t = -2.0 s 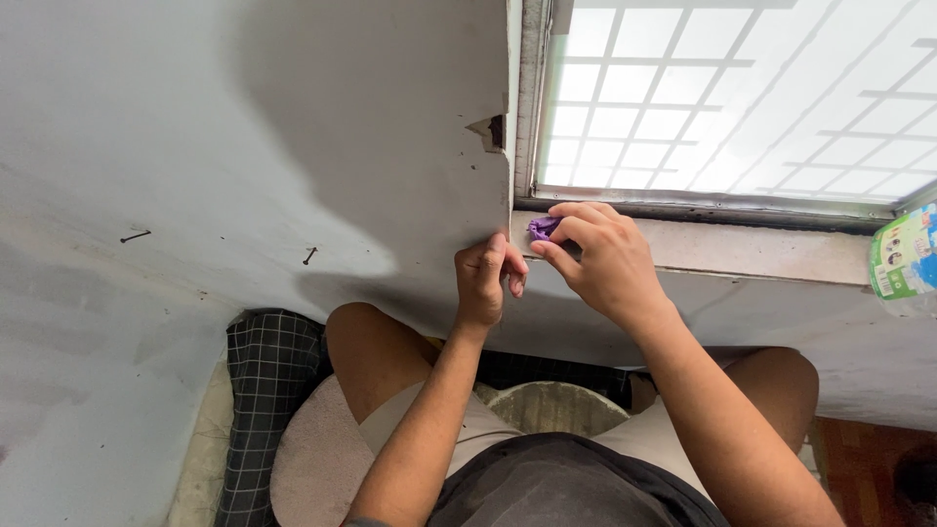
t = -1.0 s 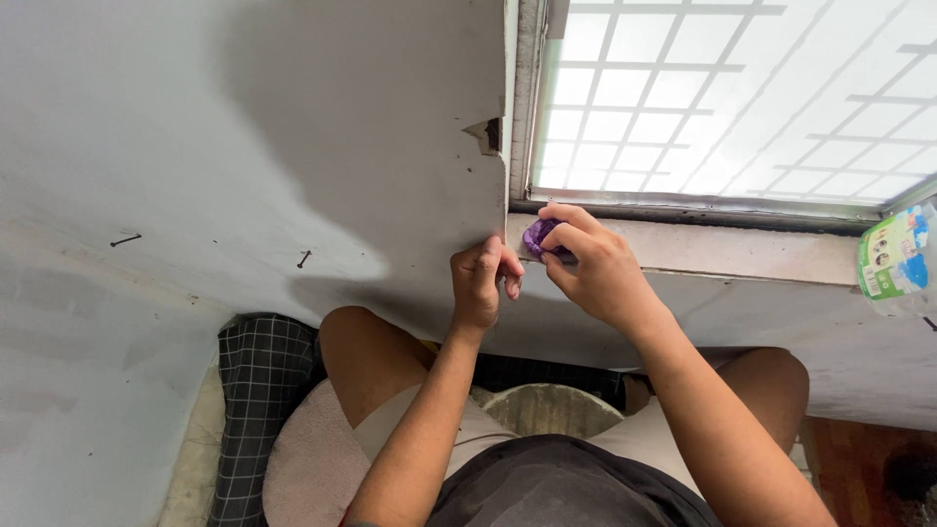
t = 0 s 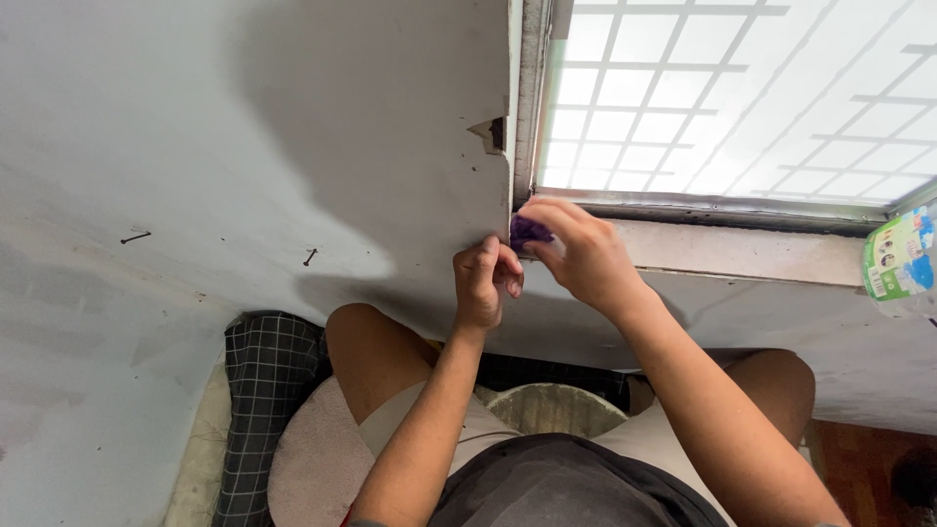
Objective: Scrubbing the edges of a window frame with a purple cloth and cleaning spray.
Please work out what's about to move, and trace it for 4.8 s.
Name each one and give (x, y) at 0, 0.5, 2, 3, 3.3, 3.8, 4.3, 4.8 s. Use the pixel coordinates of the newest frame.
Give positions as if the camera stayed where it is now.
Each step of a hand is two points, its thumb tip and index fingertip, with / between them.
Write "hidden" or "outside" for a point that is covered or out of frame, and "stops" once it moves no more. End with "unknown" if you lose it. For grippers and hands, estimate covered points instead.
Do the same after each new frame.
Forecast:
purple cloth: (529, 231) (524, 231) (538, 250) (523, 229) (535, 238) (523, 230) (588, 246) (699, 235)
left hand: (494, 238)/(521, 271) (495, 237)/(521, 270) (492, 239)/(523, 272) (493, 239)/(521, 272) (494, 238)/(522, 271) (495, 239)/(525, 269) (495, 239)/(525, 269) (557, 252)/(563, 279)
right hand: (522, 242)/(522, 221) (523, 249)/(519, 231) (531, 266)/(528, 250) (520, 242)/(524, 234) (536, 245)/(536, 242) (521, 236)/(522, 230) (587, 258)/(585, 248) (677, 236)/(690, 226)

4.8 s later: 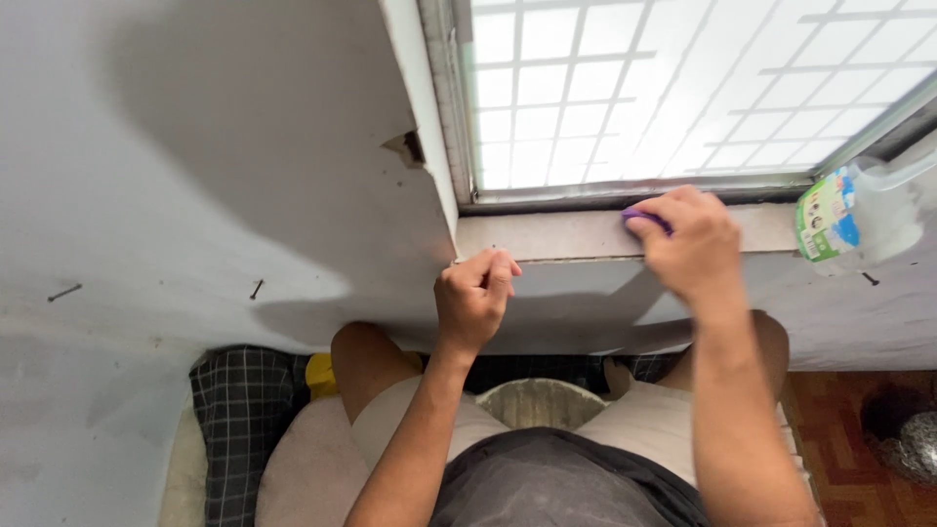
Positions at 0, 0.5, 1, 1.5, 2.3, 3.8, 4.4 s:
purple cloth: (644, 220) (660, 226) (666, 220) (658, 224) (571, 225) (725, 222) (604, 244)
left hand: (505, 256)/(516, 281) (558, 227)/(563, 226) (556, 231)/(566, 214) (552, 240)/(564, 223) (541, 238)/(555, 220) (542, 239)/(553, 228) (542, 241)/(552, 228)
right hand: (623, 223)/(635, 212) (639, 221)/(646, 214) (652, 216)/(658, 213) (637, 219)/(643, 213) (560, 217)/(568, 216) (705, 215)/(719, 215) (585, 240)/(595, 234)

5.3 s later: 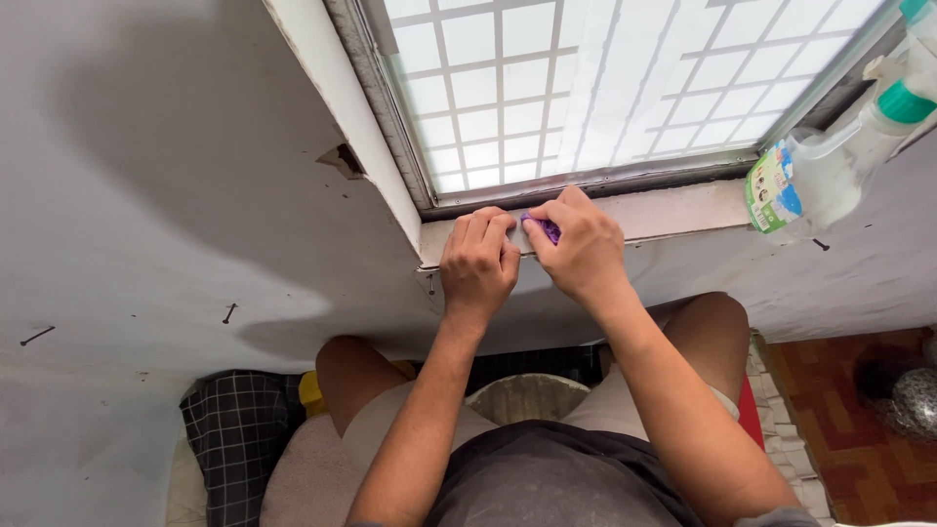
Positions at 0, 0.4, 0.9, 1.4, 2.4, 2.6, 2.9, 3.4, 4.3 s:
purple cloth: (545, 228) (668, 203) (538, 223) (547, 225) (640, 204) (616, 214) (669, 204) (568, 220) (589, 224)
left hand: (505, 238)/(513, 226) (503, 239)/(512, 227) (503, 238)/(512, 228) (572, 238)/(532, 200) (637, 213)/(642, 195) (613, 226)/(616, 206) (658, 212)/(666, 198) (566, 227)/(571, 213) (589, 227)/(589, 220)
right hand: (527, 223)/(535, 219) (642, 196)/(655, 196) (521, 220)/(531, 212) (687, 177)/(676, 186) (711, 219)/(693, 180) (711, 222)/(695, 181) (721, 223)/(703, 182) (712, 218)/(690, 182) (698, 217)/(681, 186)

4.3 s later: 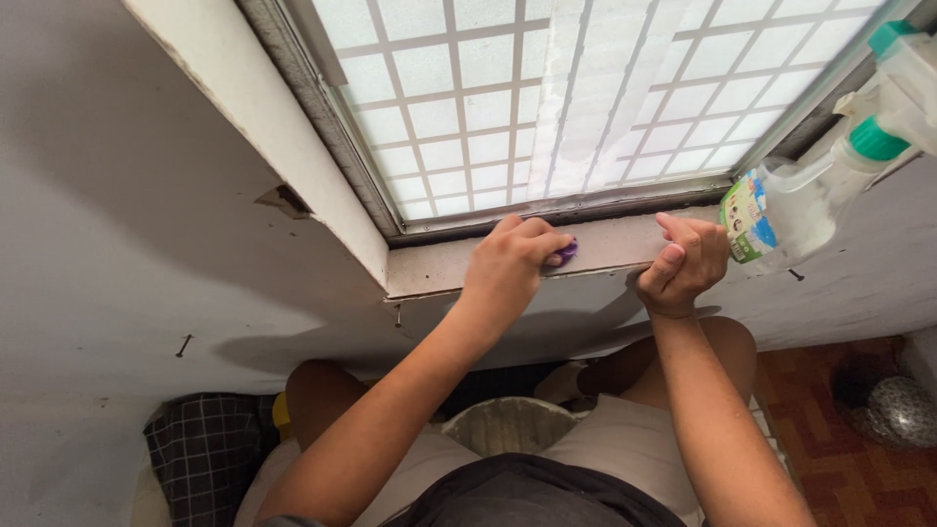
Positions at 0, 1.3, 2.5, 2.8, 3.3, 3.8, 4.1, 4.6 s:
purple cloth: (564, 252) (584, 252) (634, 240) (569, 261) (563, 235) (507, 260) (529, 245) (501, 250)
left hand: (563, 255)/(564, 247) (582, 254)/(588, 249) (632, 241)/(634, 243) (567, 259)/(565, 263) (561, 233)/(563, 233) (507, 263)/(503, 261) (532, 248)/(529, 240) (486, 249)/(493, 256)

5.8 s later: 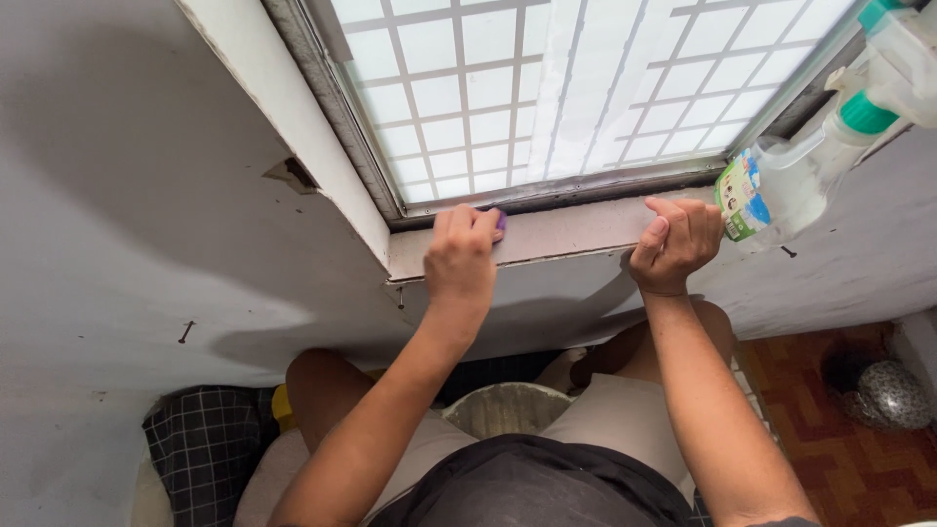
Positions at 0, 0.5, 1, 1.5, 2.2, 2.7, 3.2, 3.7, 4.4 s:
purple cloth: (498, 222) (584, 218) (520, 224) (600, 215) (579, 228) (567, 234) (589, 223) (558, 243) (558, 237)
left hand: (501, 235)/(495, 228) (585, 222)/(581, 215) (518, 232)/(513, 224) (579, 214)/(589, 216) (585, 234)/(578, 230) (570, 236)/(564, 239) (593, 221)/(594, 224) (556, 243)/(553, 246) (551, 236)/(555, 239)

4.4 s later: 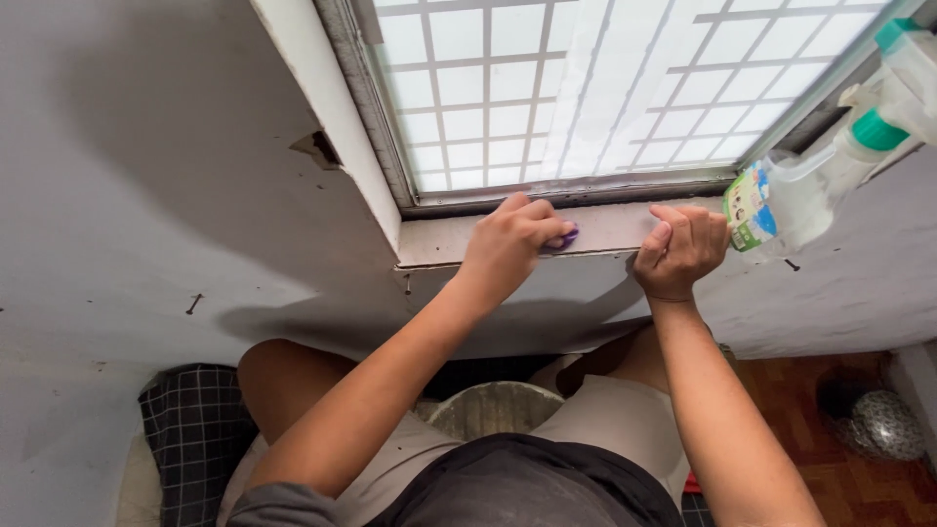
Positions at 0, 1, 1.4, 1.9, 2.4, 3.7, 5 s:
purple cloth: (565, 236) (518, 223) (541, 219) (548, 236) (601, 223) (590, 242) (578, 242)
left hand: (559, 235)/(562, 238) (517, 231)/(512, 222) (542, 222)/(538, 217) (550, 243)/(537, 240) (603, 225)/(597, 221) (591, 245)/(581, 245) (580, 239)/(576, 240)

